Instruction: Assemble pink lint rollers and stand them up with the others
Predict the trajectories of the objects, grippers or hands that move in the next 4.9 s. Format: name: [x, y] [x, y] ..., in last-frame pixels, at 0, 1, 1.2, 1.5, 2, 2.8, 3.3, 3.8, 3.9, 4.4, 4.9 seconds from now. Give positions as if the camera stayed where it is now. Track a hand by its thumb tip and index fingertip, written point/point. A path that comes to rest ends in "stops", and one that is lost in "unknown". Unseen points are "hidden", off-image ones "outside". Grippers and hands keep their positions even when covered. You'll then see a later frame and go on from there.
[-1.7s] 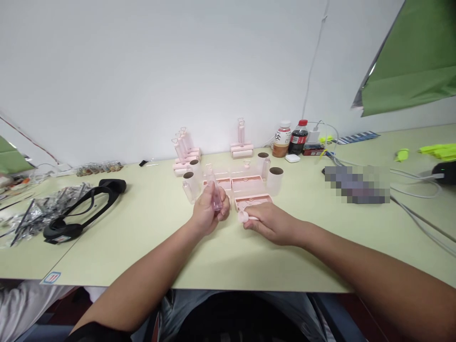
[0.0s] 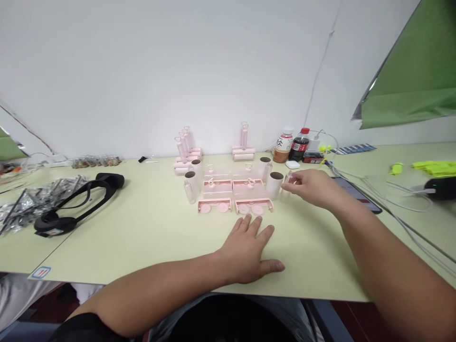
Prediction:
clear plastic handle sleeve: [286, 185] [283, 195] stops
left hand: [287, 269]/[272, 226] [276, 255]/[268, 232] [277, 267]/[276, 250] [272, 260]/[273, 256] [264, 246]/[266, 248] [260, 240]/[262, 243] [261, 241]/[263, 244] [261, 243]/[264, 245] [262, 244]/[264, 247] [218, 266]/[215, 264] [270, 235]/[270, 238]
right hand: [283, 185]/[291, 189] [278, 205]/[287, 208] [279, 209]/[287, 210] [280, 212]/[288, 210] [280, 202]/[295, 202] [279, 191]/[287, 193] [277, 192]/[282, 193] [288, 175]/[287, 173] [293, 172]/[291, 169] [287, 174]/[282, 174] [289, 174]/[279, 174]

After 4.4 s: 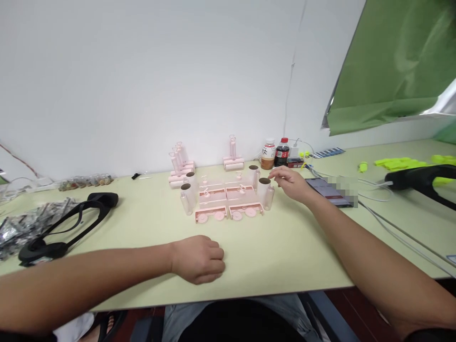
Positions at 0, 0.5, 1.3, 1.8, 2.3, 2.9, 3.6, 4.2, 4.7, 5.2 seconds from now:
white adhesive roll: [263, 189] [263, 189] [267, 159] [219, 194] [227, 198] [241, 209] [239, 210] [239, 208] [237, 209] [231, 211]
round pink end cap: [237, 216] [237, 216] hidden hidden [243, 203] [244, 191] [244, 196] [243, 198] [239, 202] [229, 196]
left hand: [220, 274]/[216, 272] [264, 235]/[265, 239] [249, 210]/[253, 204] [229, 198]/[220, 193] [238, 206]/[229, 196] [251, 221]/[245, 206] [251, 219]/[243, 204] [250, 218]/[243, 203] [248, 215]/[240, 203] [240, 208]/[231, 198]
right hand: [274, 178]/[269, 178] [275, 178]/[267, 178] [279, 177]/[276, 175] [243, 221]/[245, 225] [247, 209]/[250, 215] [251, 197]/[241, 187] [252, 201]/[251, 200] [252, 202]/[248, 199] [253, 207]/[247, 186] [246, 214]/[247, 216]

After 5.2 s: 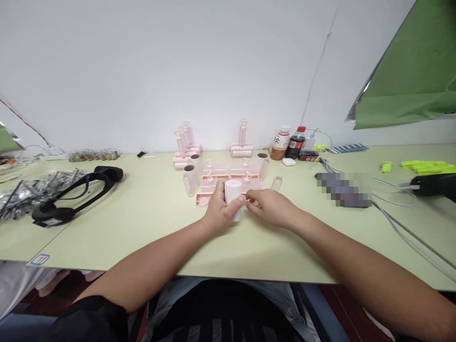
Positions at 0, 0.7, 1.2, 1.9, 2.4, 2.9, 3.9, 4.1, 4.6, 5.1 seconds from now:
white adhesive roll: [233, 198] [244, 210] [235, 185] [235, 188] [231, 182] [228, 179] [232, 183] [235, 184] [234, 201] [239, 216]
round pink end cap: hidden hidden [248, 201] [254, 184] [247, 176] [242, 172] [248, 179] [251, 182] [244, 212] [246, 234]
pink roller frame: [243, 197] [243, 197] [243, 197] [243, 197] [243, 197] [243, 197] [247, 209] [245, 213] [261, 217] [259, 224]
left hand: [243, 196]/[234, 186] [238, 195]/[235, 195] [221, 182]/[224, 183] [220, 182]/[224, 183] [217, 179]/[227, 180] [212, 178]/[220, 180] [216, 178]/[227, 179] [219, 178]/[228, 183] [222, 177]/[232, 184] [236, 186]/[235, 191]
right hand: [248, 203]/[249, 205] [248, 218]/[241, 212] [251, 212]/[255, 212] [253, 188]/[257, 187] [253, 188]/[255, 181] [255, 194]/[250, 179] [267, 203]/[263, 204] [262, 198]/[258, 198] [253, 190]/[253, 194] [245, 192]/[252, 197]

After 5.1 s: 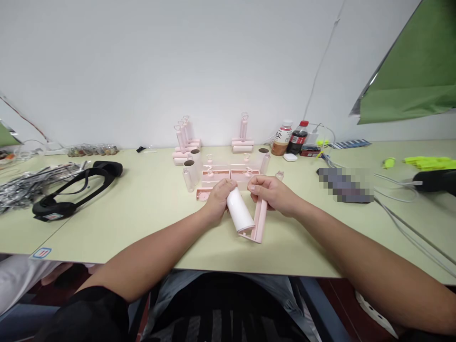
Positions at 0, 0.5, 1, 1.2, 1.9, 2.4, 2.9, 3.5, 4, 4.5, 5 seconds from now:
clear plastic handle sleeve: [279, 177] [279, 177] [279, 177] [279, 177] [279, 177] [279, 177] [279, 177] [279, 177] [279, 177] [274, 182] [249, 190]
white adhesive roll: [239, 211] [238, 208] [238, 193] [237, 193] [241, 200] [239, 199] [238, 198] [240, 199] [238, 195] [224, 191] [222, 191]
pink roller frame: [259, 219] [252, 217] [244, 210] [240, 210] [250, 198] [251, 197] [248, 197] [250, 195] [247, 192] [234, 193] [232, 193]
left hand: [237, 182]/[235, 187] [245, 187]/[244, 188] [244, 201]/[248, 178] [238, 206]/[251, 183] [251, 211]/[242, 205] [251, 210]/[241, 205] [251, 208]/[237, 204] [246, 209]/[240, 198] [247, 204]/[240, 195] [237, 182]/[230, 177] [235, 177]/[229, 176]
right hand: [246, 188]/[252, 193] [244, 185]/[253, 190] [248, 185]/[241, 180] [248, 190]/[241, 186] [246, 205]/[247, 194] [245, 202]/[253, 192] [246, 200]/[248, 191] [237, 206]/[239, 196] [243, 196]/[246, 195] [270, 185]/[272, 182] [250, 200]/[254, 198]

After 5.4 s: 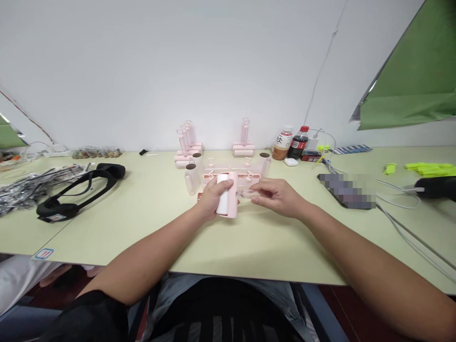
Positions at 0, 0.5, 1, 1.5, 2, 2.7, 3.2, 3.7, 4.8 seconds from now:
clear plastic handle sleeve: [249, 194] [250, 195] [254, 198] [255, 200] [255, 201] [245, 175] [244, 177] [246, 184] [247, 188]
pink handle insert with loop: [248, 170] [248, 170] [248, 170] [248, 170] [248, 170] [254, 180] [259, 173] [263, 180] [253, 187]
white adhesive roll: [223, 194] [223, 195] [225, 198] [227, 199] [228, 201] [214, 185] [214, 185] [215, 187] [218, 190]
pink roller frame: [232, 196] [232, 196] [235, 199] [237, 201] [238, 203] [225, 184] [224, 185] [225, 187] [229, 191]
left hand: [235, 181]/[230, 180] [236, 182]/[231, 180] [239, 184]/[234, 184] [242, 186]/[236, 185] [243, 188]/[232, 184] [226, 170]/[219, 171] [226, 171]/[220, 173] [229, 174]/[222, 174] [231, 176]/[221, 174]
right hand: [252, 199]/[249, 195] [253, 201]/[243, 192] [252, 203]/[243, 196] [271, 199]/[250, 178] [271, 195]/[253, 175] [251, 181]/[246, 179] [270, 170]/[275, 171] [268, 178]/[258, 178] [261, 174]/[254, 181]

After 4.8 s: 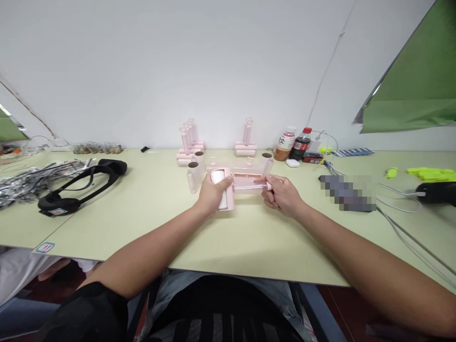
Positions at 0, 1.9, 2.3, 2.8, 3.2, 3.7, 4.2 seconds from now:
clear plastic handle sleeve: [249, 187] [240, 201] [242, 203] [242, 197] stops
white adhesive roll: [219, 189] [246, 173] [257, 183] stops
pink roller frame: [230, 190] [244, 186] [252, 193] stops
translucent roller cover: [249, 193] hidden [274, 158] [265, 169] [264, 171] stops
left hand: [233, 175]/[223, 173] [250, 197]/[246, 196] [253, 204]/[252, 200] [252, 201]/[250, 196] [252, 201]/[250, 197] [251, 201]/[249, 196] [252, 203]/[248, 200]
right hand: [263, 174]/[255, 181] [254, 188]/[252, 179] [286, 165]/[281, 159] [275, 174]/[271, 164] [272, 175]/[269, 164] [269, 178]/[264, 164] [270, 183]/[264, 164]

